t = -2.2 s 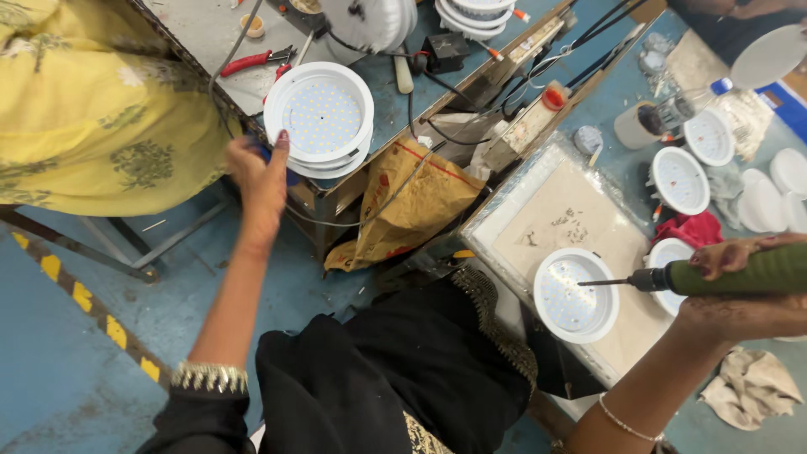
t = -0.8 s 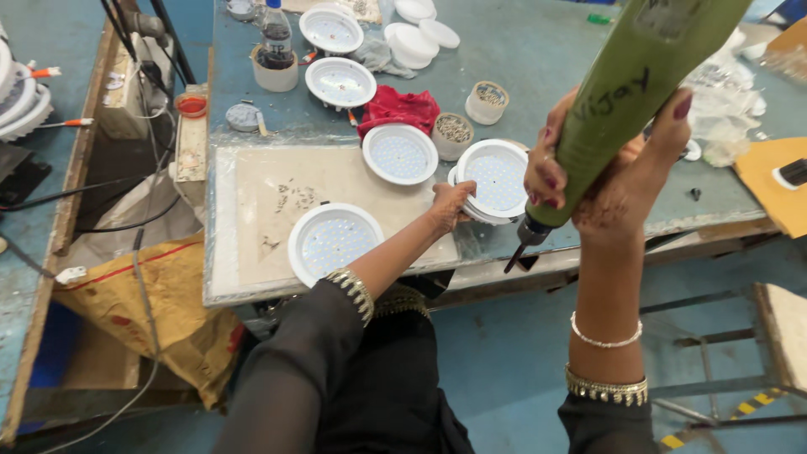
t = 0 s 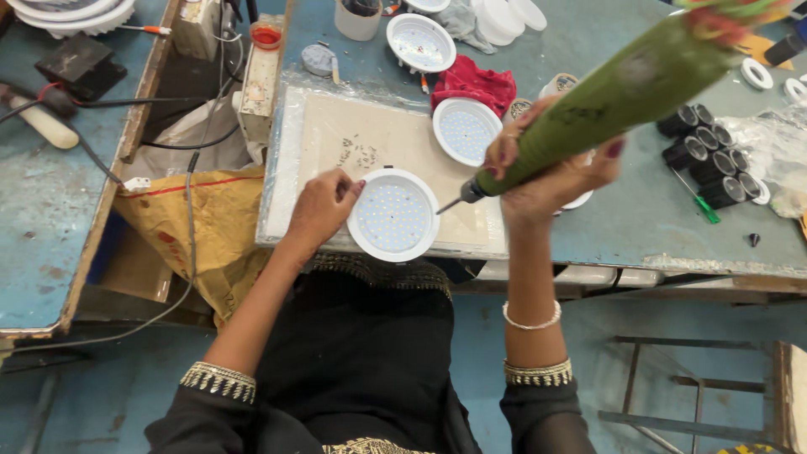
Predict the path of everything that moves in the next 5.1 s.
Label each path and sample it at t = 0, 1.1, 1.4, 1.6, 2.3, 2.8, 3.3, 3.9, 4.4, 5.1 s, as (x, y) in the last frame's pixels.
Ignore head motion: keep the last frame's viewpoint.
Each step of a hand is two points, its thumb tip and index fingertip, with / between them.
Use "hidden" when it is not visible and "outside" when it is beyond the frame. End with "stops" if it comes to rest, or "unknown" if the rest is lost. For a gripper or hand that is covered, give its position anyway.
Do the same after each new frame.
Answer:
green electric screwdriver: (605, 107) (530, 101) (531, 99) (531, 107) (554, 126) (545, 152) (545, 155) (537, 168) (505, 161) (490, 162)
right hand: (631, 142)/(534, 126) (556, 128)/(472, 126) (565, 123)/(478, 126) (559, 136)/(478, 127) (582, 161)/(494, 143) (584, 182)/(491, 165) (583, 187)/(495, 162) (469, 164)/(485, 161) (435, 167)/(451, 160) (425, 154)/(437, 157)

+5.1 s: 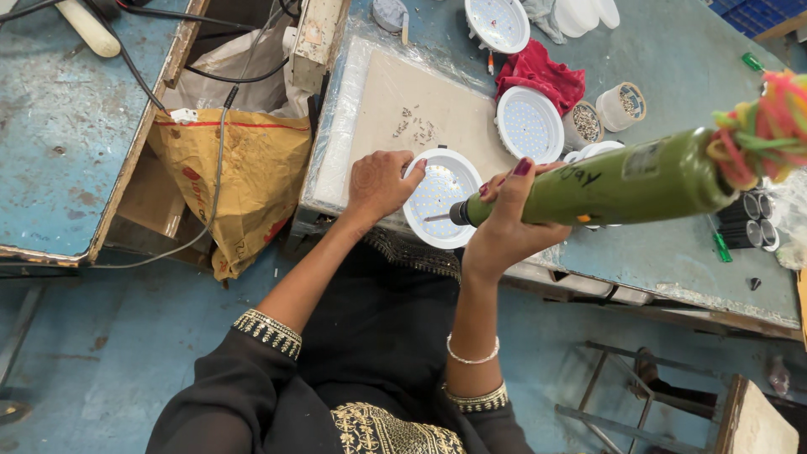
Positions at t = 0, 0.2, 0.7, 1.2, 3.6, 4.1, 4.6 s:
green electric screwdriver: (599, 189) (590, 204) (635, 150) (637, 104) hidden hidden hidden
white round LED light: (443, 198) (445, 198) (434, 217) (41, 121) hidden hidden hidden
left hand: (425, 163)/(410, 177) (426, 162)/(411, 176) (425, 169)/(405, 171) (75, 145)/(45, 135) (387, 145)/(375, 170) (403, 135)/(395, 154) (409, 145)/(400, 163)
right hand: (526, 163)/(537, 169) (521, 171)/(532, 177) (568, 115)/(568, 115) (595, 54)/(584, 60) unknown

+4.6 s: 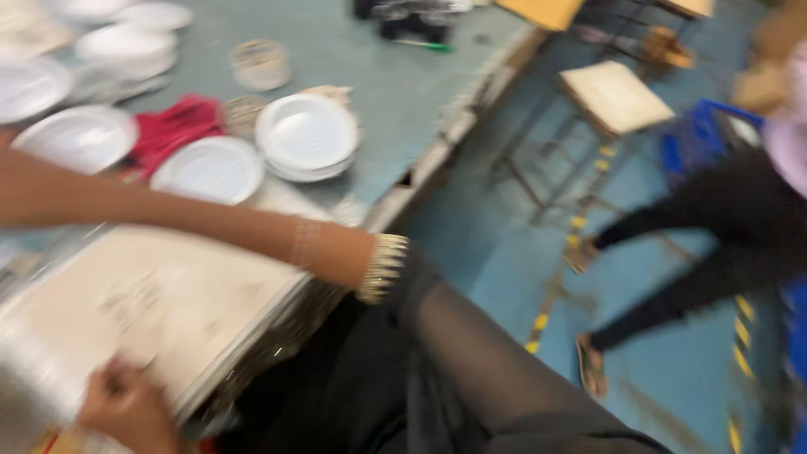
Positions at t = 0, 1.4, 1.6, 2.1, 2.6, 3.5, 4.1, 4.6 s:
white round LED light: (208, 174) (163, 368) (141, 371) (114, 393) (97, 403) (102, 387) outside outside
bunch of small screws: (132, 303) hidden hidden hidden (161, 294) (186, 289) hidden hidden
left hand: (126, 351)/(148, 361) (117, 400)/(92, 361) (112, 421)/(76, 391) (97, 438)/(67, 408) (89, 444)/(69, 420) (83, 412)/(53, 396) (268, 353)/(282, 338) (286, 296)/(297, 288)
right hand: outside (236, 345)/(210, 323) (195, 332)/(168, 274) (146, 334)/(109, 328) (163, 307)/(153, 301) (194, 292)/(161, 277) (184, 318)/(179, 317) (247, 327)/(243, 322)

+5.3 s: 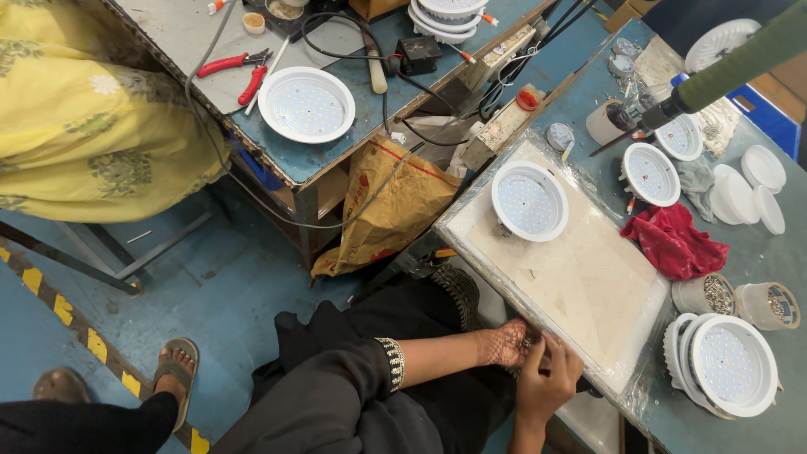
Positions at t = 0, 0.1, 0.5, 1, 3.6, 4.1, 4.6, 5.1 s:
bunch of small screws: (527, 343) (531, 348) (540, 409) outside hidden hidden hidden hidden
bunch of small screws: hidden hidden hidden hidden hidden (803, 312) outside (703, 255)
left hand: (546, 324)/(559, 335) (543, 336)/(559, 344) outside (544, 295)/(551, 294) unknown
right hand: (545, 345)/(550, 337) (558, 364)/(563, 357) (568, 408)/(566, 400) outside (763, 312)/(770, 306) (787, 305)/(780, 300) outside/(796, 302) (680, 255)/(670, 256)

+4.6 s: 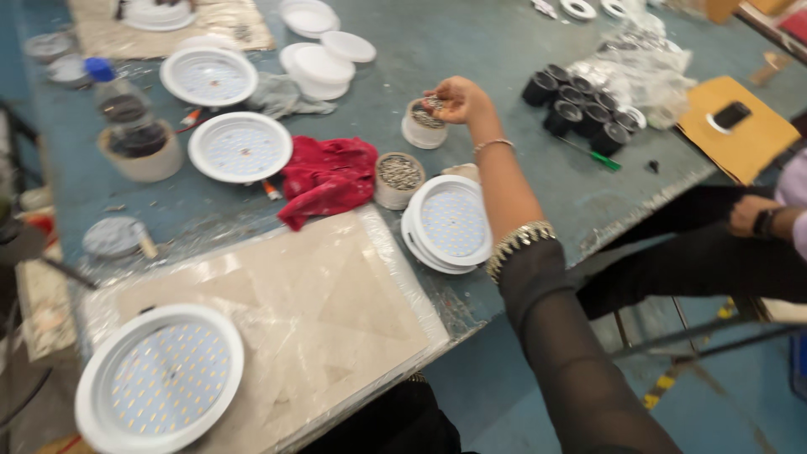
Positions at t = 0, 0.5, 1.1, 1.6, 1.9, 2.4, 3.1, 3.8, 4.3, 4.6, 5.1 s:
white round LED light: (160, 377) (160, 377) (229, 343) (242, 358) (254, 361) (287, 346) (282, 367) (280, 370) (275, 376) (275, 377) (289, 375)
bunch of small screws: (435, 105) (336, 213) (318, 254) (304, 285) stops
right hand: (433, 88)/(423, 92) (329, 206)/(327, 211) (276, 271)/(289, 270) (293, 259)/(302, 273) (325, 249)/(319, 262) (320, 334)/(310, 316) (310, 385)/(298, 333) (309, 377)/(300, 338) (309, 378)/(298, 338) (310, 384)/(296, 338) (333, 314)/(327, 317)

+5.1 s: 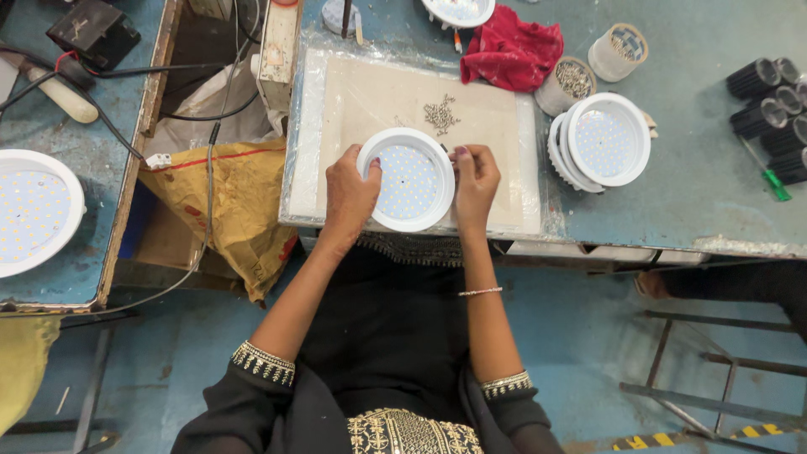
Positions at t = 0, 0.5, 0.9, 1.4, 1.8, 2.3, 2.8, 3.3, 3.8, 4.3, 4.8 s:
green electric screwdriver: outside outside outside outside outside outside outside (534, 23) (573, 50) (575, 72) (475, 111)
left hand: (377, 157)/(373, 148) (425, 104)/(432, 98) (427, 111)/(431, 108) (433, 113)/(436, 107) (440, 119)/(442, 116) (427, 123)/(427, 122) (367, 183)/(369, 173) (400, 204)/(390, 177) (402, 207)/(390, 180) (401, 206)/(376, 160) (363, 150)/(353, 162)
right hand: (462, 149)/(454, 152) (482, 150)/(474, 150) (479, 151)/(471, 151) (477, 153)/(469, 155) (476, 154)/(468, 155) outside outside (694, 48)/(518, 17) (679, 75)/(527, 47) (673, 96)/(545, 50) (538, 130)/(470, 96)

